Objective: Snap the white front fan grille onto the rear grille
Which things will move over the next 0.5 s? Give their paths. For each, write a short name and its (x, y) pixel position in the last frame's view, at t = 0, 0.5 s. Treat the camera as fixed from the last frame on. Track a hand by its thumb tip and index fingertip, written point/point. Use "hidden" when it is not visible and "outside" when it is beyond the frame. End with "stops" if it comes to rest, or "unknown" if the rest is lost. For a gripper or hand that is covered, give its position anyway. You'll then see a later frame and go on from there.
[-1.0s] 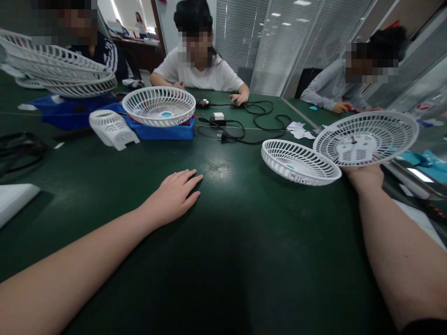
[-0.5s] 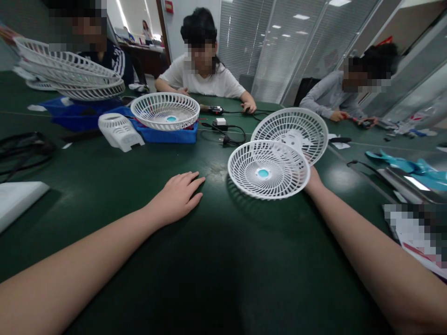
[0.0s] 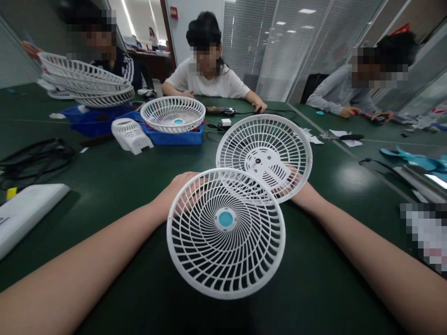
white fan with hinged front and rear grilles: (243, 194) (242, 204)
right hand: (270, 191)/(273, 168) (266, 196)/(257, 182)

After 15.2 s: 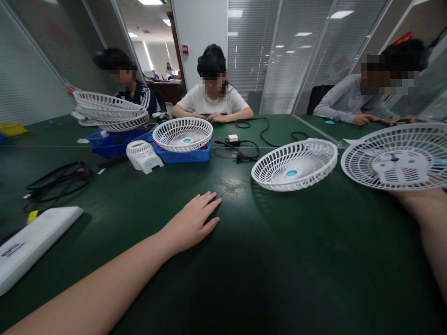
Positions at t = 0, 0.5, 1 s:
left hand: (219, 219)/(222, 200) (219, 220)/(222, 200) (216, 208)/(220, 190)

